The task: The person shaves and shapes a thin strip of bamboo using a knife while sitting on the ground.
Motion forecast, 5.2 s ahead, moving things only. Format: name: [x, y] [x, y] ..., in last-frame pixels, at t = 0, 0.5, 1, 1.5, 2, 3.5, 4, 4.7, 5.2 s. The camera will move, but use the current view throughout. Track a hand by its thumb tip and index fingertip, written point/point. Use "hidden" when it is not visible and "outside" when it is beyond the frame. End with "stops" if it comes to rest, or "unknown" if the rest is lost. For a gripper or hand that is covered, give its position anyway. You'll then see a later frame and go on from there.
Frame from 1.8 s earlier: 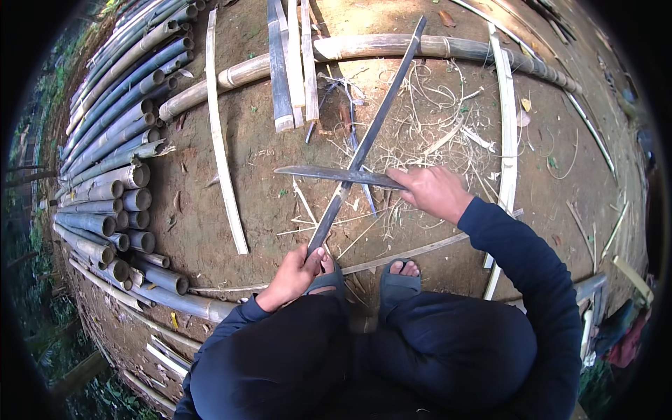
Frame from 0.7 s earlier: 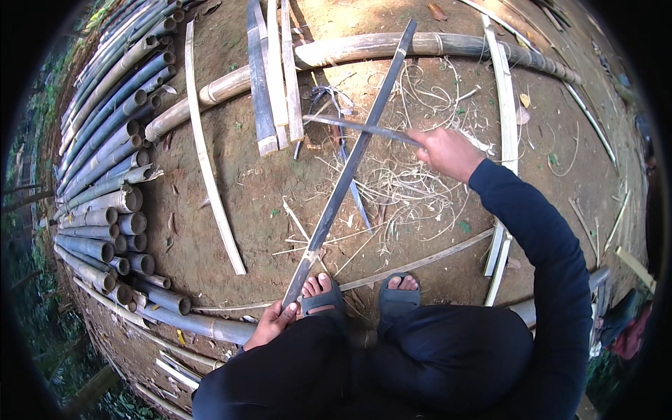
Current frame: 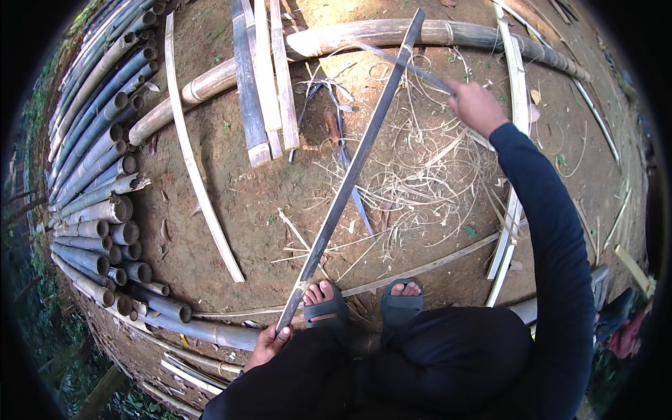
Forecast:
thin bamboo strip: [358, 162] [360, 163] [353, 160] [359, 160] [348, 152] [332, 179] [325, 171] [331, 168] [317, 169]
large knife: [412, 68] [443, 39] [409, 50] [424, 30] [436, 48] [327, 188] [341, 151] [328, 176] [343, 99]
left hand: [288, 329]/[290, 339] [284, 329]/[286, 339] [281, 331]/[284, 337] [285, 330]/[287, 342] [292, 332]/[294, 338] [330, 307]/[328, 306] [317, 317]/[308, 318] [311, 329]/[302, 330] [301, 329]/[293, 330]
right hand: [452, 97]/[446, 86] [470, 66]/[467, 55] [450, 68]/[442, 54] [453, 47]/[451, 46] [442, 85]/[447, 80] [384, 211]/[381, 199] [391, 177]/[392, 166] [391, 184]/[390, 175] [388, 129]/[388, 118]

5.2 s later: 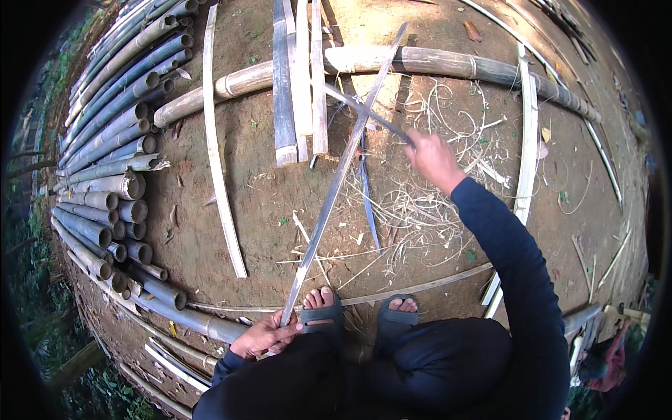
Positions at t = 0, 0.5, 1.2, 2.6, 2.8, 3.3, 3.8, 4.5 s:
thin bamboo strip: [339, 176] [343, 177] [344, 167] [354, 169] [352, 173] [353, 167] [347, 178] [338, 187]
large knife: [373, 115] [384, 98] [412, 62] [321, 259] [333, 247] [317, 268] [300, 289] [307, 283]
left hand: [301, 327]/[293, 327] [294, 334]/[282, 336] [293, 336]/[286, 337] [338, 299]/[324, 311] [340, 305]/[329, 311] [336, 294]/[323, 312] [322, 287]/[327, 291] [319, 293]/[321, 300]
right hand: [410, 149]/[411, 139] [422, 123]/[421, 113] [433, 94]/[436, 91] [376, 272]/[376, 259] [391, 252]/[389, 241] [370, 285]/[371, 272] [362, 305]/[343, 286] [366, 282]/[348, 260]

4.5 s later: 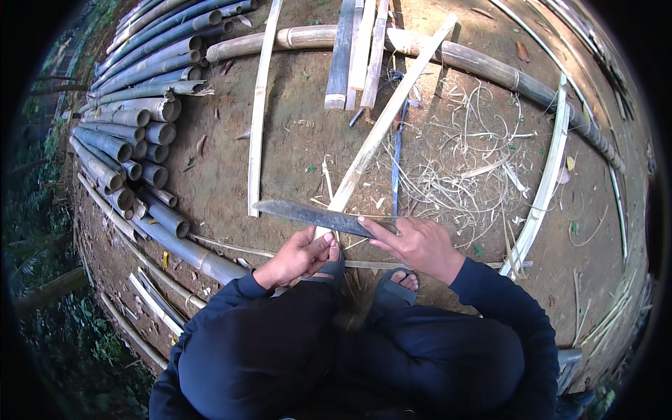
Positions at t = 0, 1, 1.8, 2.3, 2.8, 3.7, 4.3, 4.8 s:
thin bamboo strip: [376, 136] [375, 136] [375, 128] [377, 130] [375, 126] [372, 98] [403, 93] [380, 107]
large knife: [323, 218] [360, 158] [364, 135] [436, 78] [469, 65] [325, 187] [378, 143] [342, 184]
left hand: [332, 234]/[331, 243] [315, 251]/[313, 261] [299, 257]/[296, 265] [297, 256]/[294, 263] [296, 259]/[293, 264] [306, 219]/[311, 237] [336, 206]/[340, 225] [316, 221]/[319, 240]
right hand: [381, 233]/[370, 204] [415, 181]/[408, 155] [406, 158]/[408, 137] [456, 107]/[456, 106] [480, 96]/[480, 90] [375, 226]/[367, 198] [426, 182]/[424, 163] [405, 198]/[396, 185]

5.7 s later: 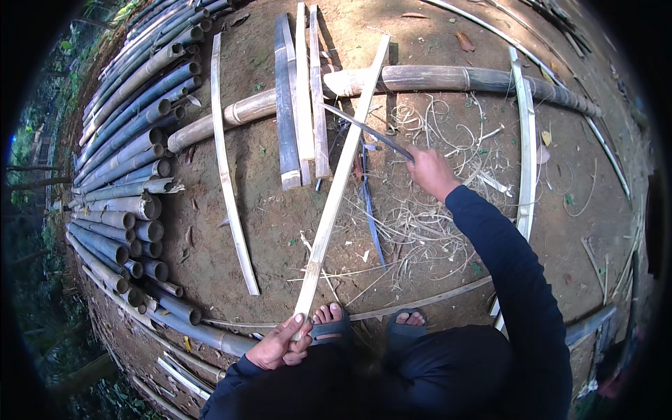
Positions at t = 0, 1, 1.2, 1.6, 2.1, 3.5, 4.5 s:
thin bamboo strip: [338, 187] [325, 191] [319, 191] [322, 195] [332, 197] [343, 198] [380, 203]
large knife: [373, 133] [379, 106] [340, 134] [380, 90] [397, 100] [399, 299] [399, 299]
left hand: [298, 314]/[302, 334] [289, 319]/[293, 338] [286, 324]/[291, 342] [286, 326]/[290, 344] [294, 329]/[299, 345] [324, 285]/[336, 298] [377, 312]/[380, 312]
right hand: [409, 168]/[408, 157] [409, 132]/[410, 128] [395, 140]/[397, 136] [413, 120]/[415, 120] [416, 129]/[421, 131] outside [381, 233]/[370, 242]

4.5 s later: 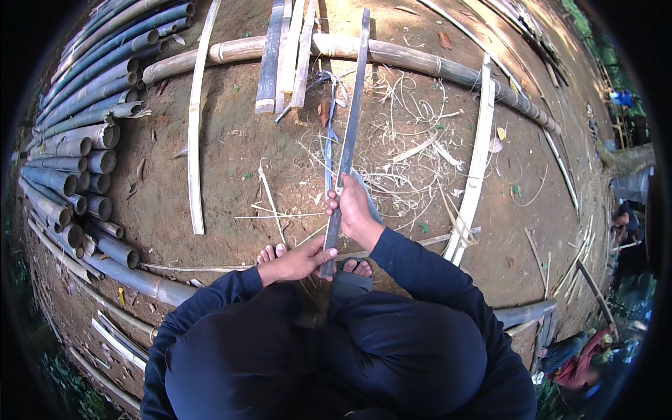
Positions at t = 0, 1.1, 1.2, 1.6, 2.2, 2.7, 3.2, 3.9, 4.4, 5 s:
thin bamboo strip: [350, 142] [316, 180] [322, 187] [322, 189] [317, 193] [318, 194] [319, 192] [316, 197] [318, 198] [307, 210]
large knife: [371, 208] [369, 202] [370, 207] [371, 207] [364, 188] [323, 209] [329, 177] [345, 159] [360, 144] [311, 204]
left hand: [333, 248]/[335, 252] [283, 218]/[278, 249] [287, 221]/[281, 250] [290, 225]/[288, 251] [290, 228]/[290, 253] [288, 226]/[294, 251] [290, 231]/[288, 256] [288, 233]/[288, 259] [289, 230]/[289, 257] [280, 231]/[290, 252]
right hand: [345, 171]/[333, 180] [377, 228]/[389, 214] [378, 239]/[391, 227] [376, 245]/[387, 233] [370, 230]/[368, 222] [336, 235]/[337, 216] [349, 216]/[347, 193] [363, 193]/[361, 179] [376, 173]/[375, 164] [339, 238]/[335, 217]

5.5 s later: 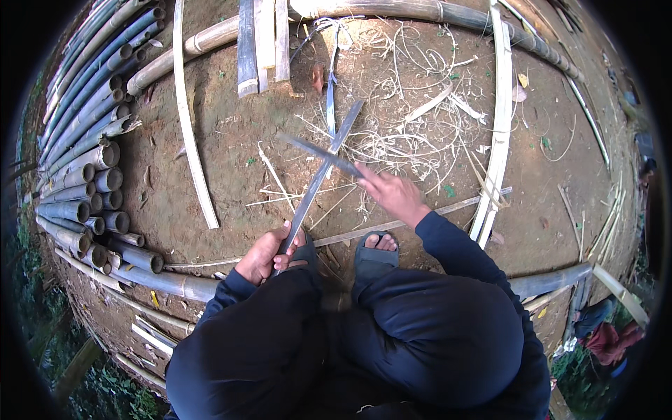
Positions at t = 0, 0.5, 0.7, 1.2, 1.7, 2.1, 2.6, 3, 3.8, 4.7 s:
thin bamboo strip: [313, 187] [311, 187] [314, 185] [314, 185] [311, 186] [314, 184] [313, 185] [318, 180] [332, 186] [300, 214]
large knife: [329, 157] [351, 124] [364, 111] [367, 107] [346, 139] [339, 128] [363, 108] [381, 136] [388, 150] [388, 150]
left hand: [285, 223]/[294, 243] [286, 223]/[293, 241] [287, 223]/[294, 241] [286, 224]/[291, 243] [288, 221]/[294, 241] [296, 219]/[295, 248] [291, 220]/[297, 249] [288, 225]/[294, 254] [292, 231]/[291, 262] [291, 236]/[283, 246]
right hand: [367, 184]/[362, 163] [380, 155]/[378, 136] [382, 150]/[381, 135] [385, 143]/[385, 131] [372, 174]/[372, 157] [366, 160]/[366, 140] [384, 145]/[385, 132] [392, 168]/[399, 155] [389, 116]/[386, 109] [423, 133]/[426, 112]

